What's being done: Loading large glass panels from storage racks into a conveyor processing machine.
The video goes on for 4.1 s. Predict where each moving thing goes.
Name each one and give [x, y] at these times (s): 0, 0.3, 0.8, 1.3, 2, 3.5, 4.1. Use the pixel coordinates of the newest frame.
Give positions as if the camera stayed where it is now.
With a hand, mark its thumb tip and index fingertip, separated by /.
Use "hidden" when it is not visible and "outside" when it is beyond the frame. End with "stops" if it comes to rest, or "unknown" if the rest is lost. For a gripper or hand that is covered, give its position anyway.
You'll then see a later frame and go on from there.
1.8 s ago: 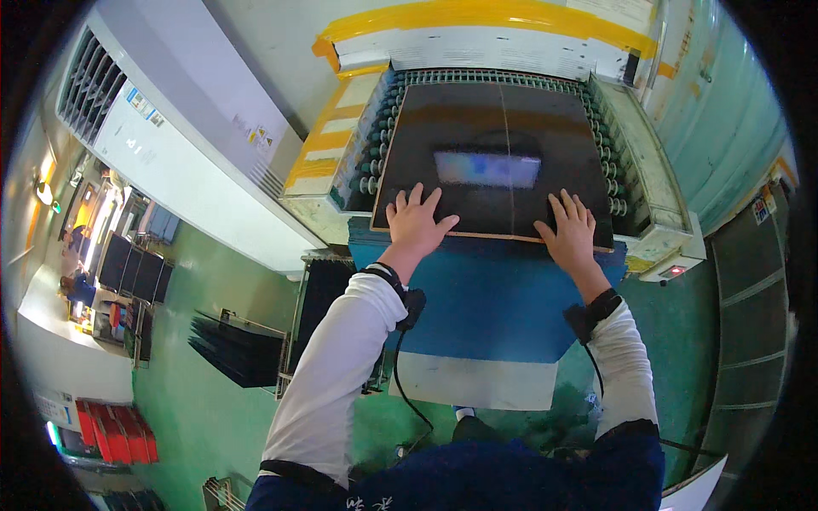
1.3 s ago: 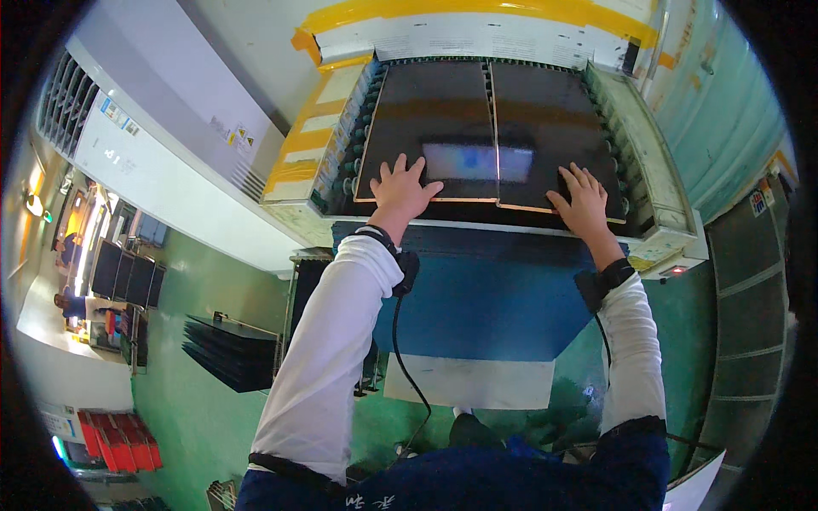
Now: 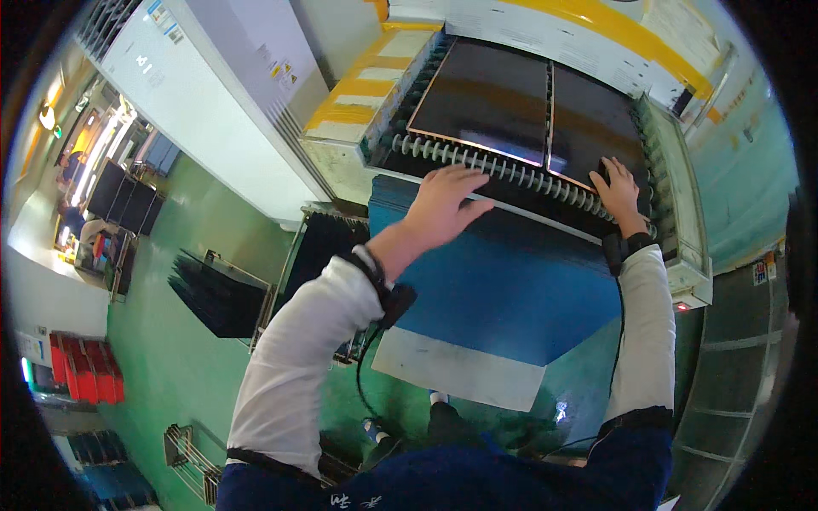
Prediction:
black copper-edged panel: [594, 132] [591, 124] [552, 151] hidden hidden hidden hidden
black copper-edged panel: hidden hidden hidden hidden hidden [245, 421] [386, 332]
black copper-edged panel: hidden hidden hidden hidden hidden [244, 418] [389, 329]
left hand: [485, 211]/[481, 180] [364, 320]/[362, 312] [336, 465]/[336, 466] [333, 491]/[337, 492] [314, 504]/outside [306, 464]/[314, 456] [392, 410]/[400, 400]
right hand: [594, 176]/[607, 159] [594, 166]/[604, 149] [494, 178]/[489, 165] [295, 391]/[294, 389] [278, 482]/[274, 477] [261, 441]/[268, 437] [469, 376]/[486, 343]

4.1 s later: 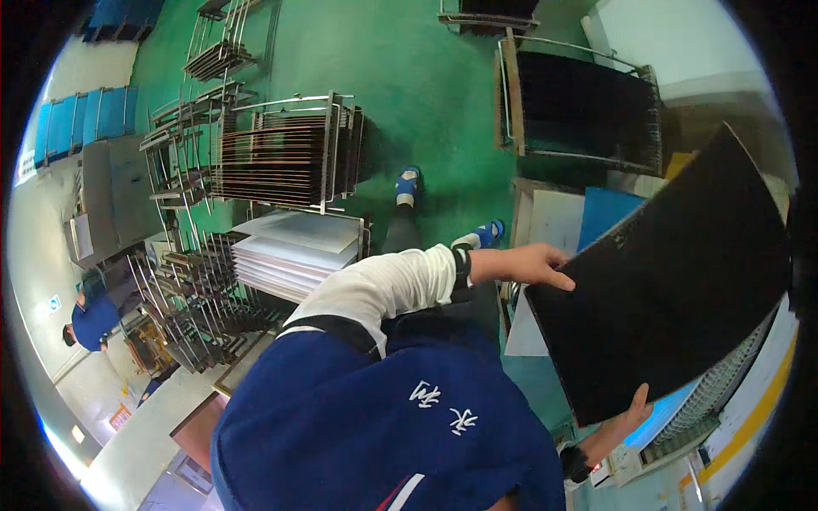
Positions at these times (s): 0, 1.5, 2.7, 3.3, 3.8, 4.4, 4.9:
black copper-edged panel: [665, 281] [678, 377] [716, 388] [756, 348] [764, 342] [767, 341] [777, 326]
black copper-edged panel: [670, 286] [678, 385] [667, 419] [707, 390] [717, 397] [721, 392] [730, 372]
left hand: [568, 289]/[568, 282] [666, 352]/[663, 340] [715, 318]/[711, 312] [751, 309]/[765, 294] [728, 333]/[743, 317] [729, 339]/[744, 322] [678, 288]/[686, 278]
right hand: [645, 384]/[656, 377] [619, 419]/[638, 420] [627, 455]/[631, 439] [669, 428]/[669, 430] [690, 396]/[694, 407] [693, 393]/[698, 403] [702, 395]/[706, 395]

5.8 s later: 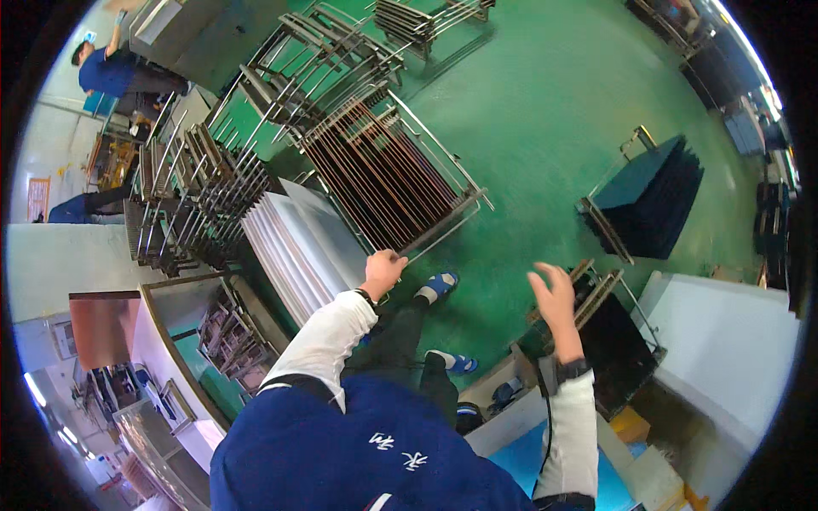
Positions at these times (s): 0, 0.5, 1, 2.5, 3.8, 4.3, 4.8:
black copper-edged panel: hidden hidden hidden [629, 443] outside outside outside
black copper-edged panel: hidden hidden hidden [631, 497] outside outside outside
left hand: [406, 261]/[398, 260] [380, 211]/[345, 199] [385, 214]/[348, 198] [548, 427]/[541, 419] outside [618, 510]/[616, 507] [618, 506]/[622, 505]
right hand: [534, 279]/[541, 269] [427, 188]/[444, 182] [434, 184]/[442, 186] outside outside outside outside

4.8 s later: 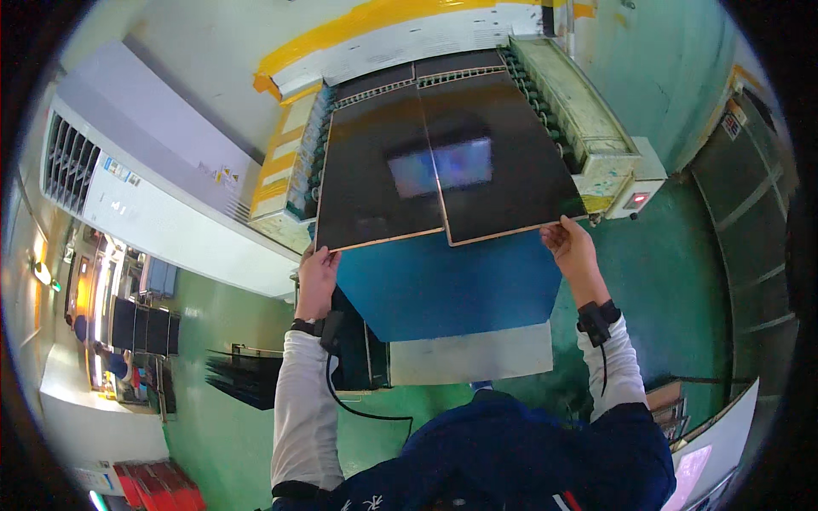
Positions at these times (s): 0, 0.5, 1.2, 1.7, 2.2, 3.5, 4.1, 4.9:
black copper-edged panel: [377, 166] [373, 159] [359, 128] stops
black copper-edged panel: [496, 153] [490, 140] [480, 124] [485, 111] [467, 82] stops
left hand: [325, 250]/[323, 240] [322, 239]/[321, 228] [319, 243]/[314, 235] [327, 426]/[327, 419] outside outside outside [373, 495]/[381, 487]
right hand: [565, 218]/[557, 222] [558, 198]/[550, 202] [519, 183]/[517, 186] [481, 171]/[481, 151] [396, 218]/[395, 210] outside outside [305, 470]/[314, 465]

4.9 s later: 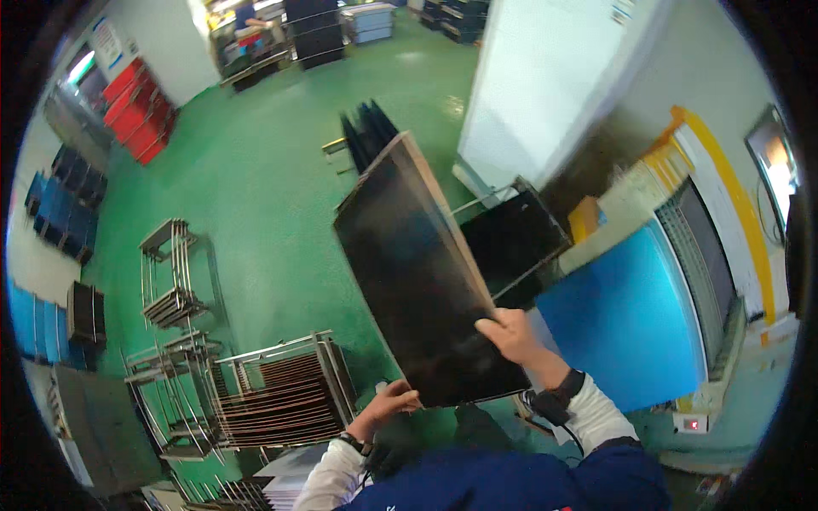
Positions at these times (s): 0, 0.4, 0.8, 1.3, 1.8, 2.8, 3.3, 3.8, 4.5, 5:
black copper-edged panel: [422, 281] [626, 295] [656, 317] [664, 289] [670, 267] [673, 256] [682, 237] [682, 237] [682, 237] hidden
black copper-edged panel: [431, 277] [628, 299] [677, 342] [680, 349] [683, 337] [693, 327] [695, 322] [705, 315] [705, 315] hidden
left hand: [415, 393]/[416, 390] [555, 358]/[551, 353] [612, 337]/[604, 334] [629, 285]/[630, 286] [635, 261]/[636, 261] [644, 245]/[645, 249] [633, 243]/[631, 247] [489, 272]/[489, 277] [346, 265]/[344, 270] [346, 220]/[351, 225]
right hand: [481, 325]/[491, 330] [656, 359]/[650, 360] [671, 367]/[665, 365] [693, 390]/[686, 382] [677, 407]/[675, 402] [682, 393]/[686, 388] [690, 387]/[684, 382] [659, 352]/[648, 346] [503, 232]/[495, 237] [474, 194]/[469, 198]

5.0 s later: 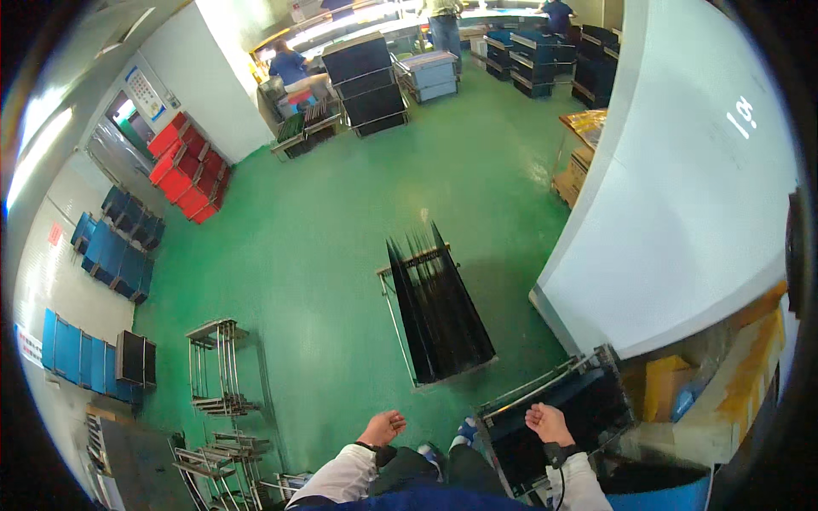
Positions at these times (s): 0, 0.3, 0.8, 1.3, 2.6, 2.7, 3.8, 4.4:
metal rack of dark blue panels: [435, 310] [435, 310] [435, 310] [429, 317] [485, 350] stops
left hand: [393, 413]/[398, 414] [403, 387]/[406, 390] [390, 324]/[391, 328] [381, 323]/[384, 328] [463, 311]/[464, 316] [459, 309]/[460, 313] [434, 394]/[434, 393] [426, 386]/[425, 385]
right hand: [542, 404]/[535, 408] [541, 400]/[535, 404] [512, 375]/[509, 381] [489, 348]/[493, 349] [442, 420]/[443, 421] [441, 418]/[442, 418] [396, 508]/[400, 504] outside

